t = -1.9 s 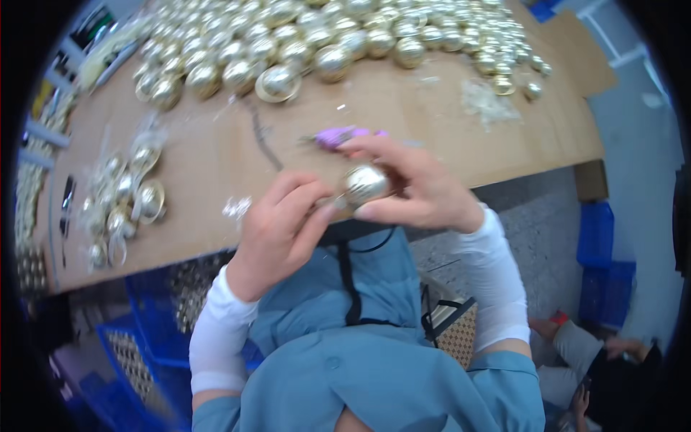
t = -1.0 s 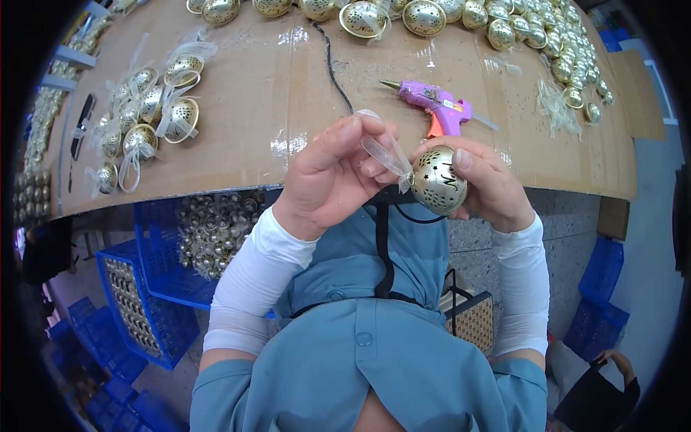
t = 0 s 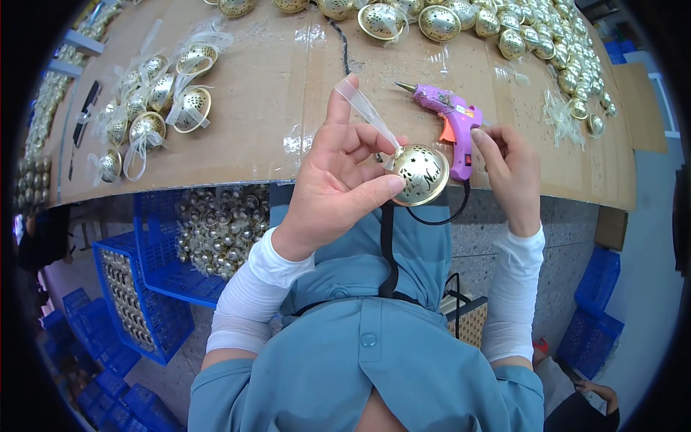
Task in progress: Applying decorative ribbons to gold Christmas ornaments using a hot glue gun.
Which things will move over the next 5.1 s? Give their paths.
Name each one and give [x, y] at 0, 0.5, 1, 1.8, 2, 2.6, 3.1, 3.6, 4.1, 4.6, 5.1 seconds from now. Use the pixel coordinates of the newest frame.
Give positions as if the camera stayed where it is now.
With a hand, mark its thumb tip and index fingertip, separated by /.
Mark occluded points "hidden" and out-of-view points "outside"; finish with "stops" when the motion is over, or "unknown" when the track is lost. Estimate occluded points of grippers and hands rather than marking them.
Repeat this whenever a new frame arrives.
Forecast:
purple hot glue gun: [453, 112] [506, 138] [484, 160] [500, 158] [473, 112] [443, 96] stops
gold bell ornament with ribbon loop: [418, 175] [398, 183] [397, 197] [406, 199] [335, 211] [367, 188] [385, 198] [386, 208] [413, 189] [398, 196] [404, 201]
sheer white ribbon bow: hidden hidden hidden hidden hidden [560, 124] [506, 142] [507, 142] [458, 299] [395, 183] [394, 180]
left hand: [397, 180]/[347, 80] [362, 187]/[327, 70] [362, 196]/[341, 70] [365, 205]/[349, 69] [327, 207]/[293, 81] [390, 184]/[343, 55] [411, 193]/[370, 60] [410, 208]/[368, 64] [414, 196]/[383, 66] [381, 209]/[371, 84] [381, 212]/[364, 85]
right hand: [470, 135]/[472, 129] [515, 175]/[495, 142] [481, 199]/[480, 148] [490, 194]/[492, 150] [467, 143]/[456, 126] [566, 129]/[568, 127] [527, 154]/[528, 154] [523, 137]/[524, 129] [496, 268]/[493, 267] [411, 181]/[415, 144] [408, 172]/[410, 125]

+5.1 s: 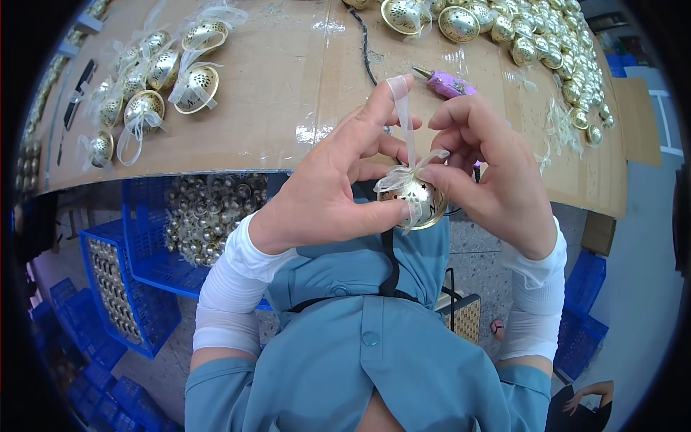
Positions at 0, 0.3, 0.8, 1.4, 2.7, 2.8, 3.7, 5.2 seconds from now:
purple hot glue gun: [453, 89] [453, 89] [453, 89] [453, 89] [453, 89] [453, 89] [453, 89] [514, 157]
gold bell ornament with ribbon loop: [413, 198] [405, 188] [56, 90] [107, 72] stops
gold bell ornament with ribbon loop: [403, 14] [403, 14] [403, 14] [410, 11] [488, 157] [487, 161] [482, 169] [399, 189]
sheer white ribbon bow: [412, 176] [400, 164] [59, 84] [110, 63] hidden hidden hidden hidden
left hand: [403, 209]/[394, 77] [390, 203]/[375, 66] unknown
right hand: [431, 170]/[439, 123] [445, 146]/[449, 96] [426, 15]/outside [413, 35]/[424, 0] [475, 159]/[480, 122] [478, 158]/[476, 128] [476, 161]/[472, 153] [519, 196]/[506, 139]

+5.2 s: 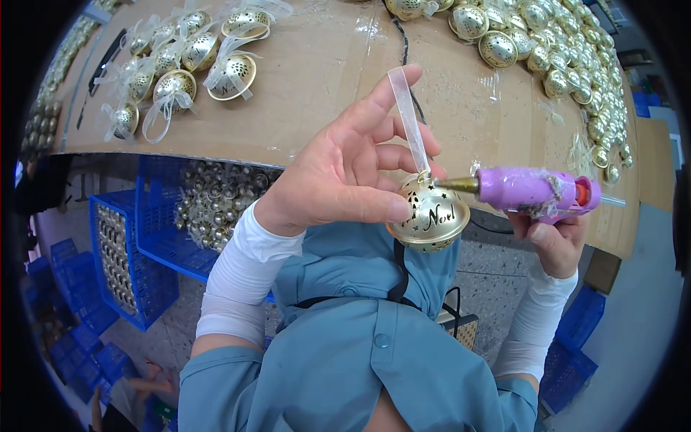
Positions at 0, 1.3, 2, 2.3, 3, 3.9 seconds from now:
purple hot glue gun: [537, 194] [503, 122] [496, 122] stops
gold bell ornament with ribbon loop: [429, 213] [400, 220] [450, 241] [461, 234] [444, 221] [303, 27]
sheer white ribbon bow: hidden [572, 198] [564, 183] [567, 186] [459, 222] [307, 15]
left hand: [408, 211]/[410, 70] [390, 230]/[377, 65] [450, 250]/[445, 85] [456, 238]/[454, 92] [424, 231]/[454, 102] [302, 42]/outside
right hand: [535, 233]/[531, 174] [517, 133]/[494, 132] [557, 181]/[561, 178] [561, 187]/[563, 181] [469, 219]/[498, 187] [535, 91]/[547, 68]

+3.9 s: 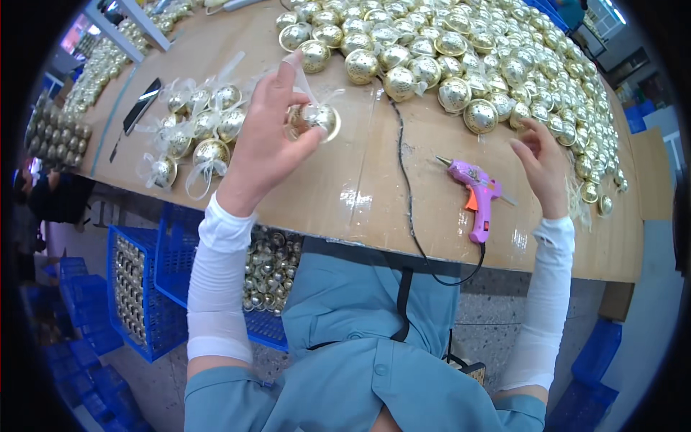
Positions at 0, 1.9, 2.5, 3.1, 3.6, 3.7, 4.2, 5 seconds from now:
purple hot glue gun: [478, 186] [478, 186] [478, 186] [478, 186] [501, 202] [508, 209] [493, 260] [496, 253]
gold bell ornament with ribbon loop: [314, 122] [290, 117] stops
gold bell ornament with ribbon loop: [480, 116] [469, 252] [460, 261] [429, 263] [439, 265] [429, 266] [416, 280] [416, 284]
left hand: [314, 131]/[295, 54] [396, 209]/[423, 194] [420, 258]/[409, 174] [414, 268]/[383, 168] [412, 279]/[383, 169] [405, 282]/[378, 171] [404, 293]/[381, 177] [401, 300]/[380, 177]
right hand: [512, 145]/[522, 120] [473, 258]/[460, 256] [459, 262]/[447, 268] [464, 259]/[467, 246] [499, 206]/[494, 206] [508, 224]/[495, 209] [486, 288]/[500, 242] [485, 278]/[493, 242]

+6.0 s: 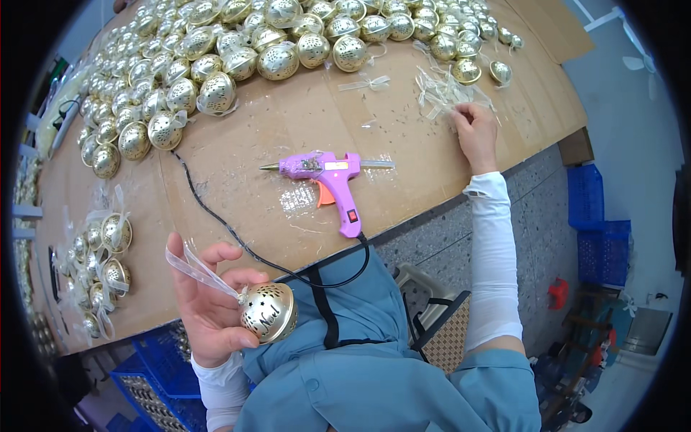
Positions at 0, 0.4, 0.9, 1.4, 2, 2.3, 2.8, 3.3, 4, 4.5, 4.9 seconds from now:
gold bell ornament with ribbon loop: [268, 311] [274, 313] [268, 317] [282, 315] [275, 338] [279, 318] [275, 317] [248, 320] [120, 246] [127, 250] [127, 250]
gold bell ornament with ribbon loop: [216, 95] [216, 95] [216, 95] [216, 95] [216, 95] [216, 95] [216, 95] [216, 95] [227, 92] [164, 168] [222, 281]
sheer white ribbon bow: [448, 108] [417, 154] [414, 167] [403, 161] [413, 153] [370, 242] [271, 314] [238, 312] [158, 261] [126, 235] [126, 235]
left hand: [257, 348]/[177, 228] [268, 346]/[181, 224] [262, 354]/[176, 231] [274, 352]/[187, 231] [266, 376]/[180, 260] [270, 355]/[185, 240] [286, 345]/[208, 255] [249, 351]/[169, 259] [126, 242]/[92, 228] [51, 279]/[40, 270] [221, 285]/[219, 276]
right hand: [459, 110]/[463, 106] [433, 157]/[436, 158] [424, 162]/[417, 147] [414, 159]/[403, 156] [423, 154]/[421, 149] [379, 259]/[374, 252] [284, 315]/[279, 312] [289, 267]/[268, 240] [247, 102]/[226, 70] [208, 189]/[163, 111] [263, 288]/[191, 250]

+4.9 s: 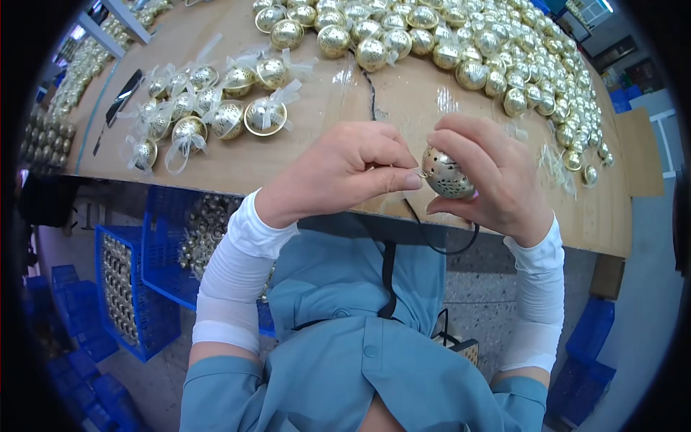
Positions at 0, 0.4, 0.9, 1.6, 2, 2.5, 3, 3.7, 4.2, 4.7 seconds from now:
purple hot glue gun: [474, 163] [474, 163] [474, 163] [474, 163] [484, 166] [486, 209] [482, 208] [482, 213] [473, 159] [473, 159]
gold bell ornament with ribbon loop: [449, 171] [429, 196] [429, 201] [404, 200] [388, 204] [388, 225] [388, 226] [395, 232] [396, 228] [432, 222]
left hand: [407, 182]/[404, 176] [382, 157]/[398, 164] [394, 201]/[378, 127] [387, 205]/[346, 114] [372, 208]/[338, 114] [371, 231]/[363, 118] [371, 234]/[366, 120] [375, 240]/[368, 123] [379, 237]/[363, 114] [413, 232]/[410, 115]
right hand: [439, 203]/[441, 136] [418, 224]/[426, 170] [412, 229]/[425, 177] [487, 187]/[500, 185] [488, 180]/[484, 181] [483, 243]/[482, 197] [473, 243]/[480, 201] [476, 240]/[481, 199] [510, 172]/[502, 176] [540, 159]/[544, 161]

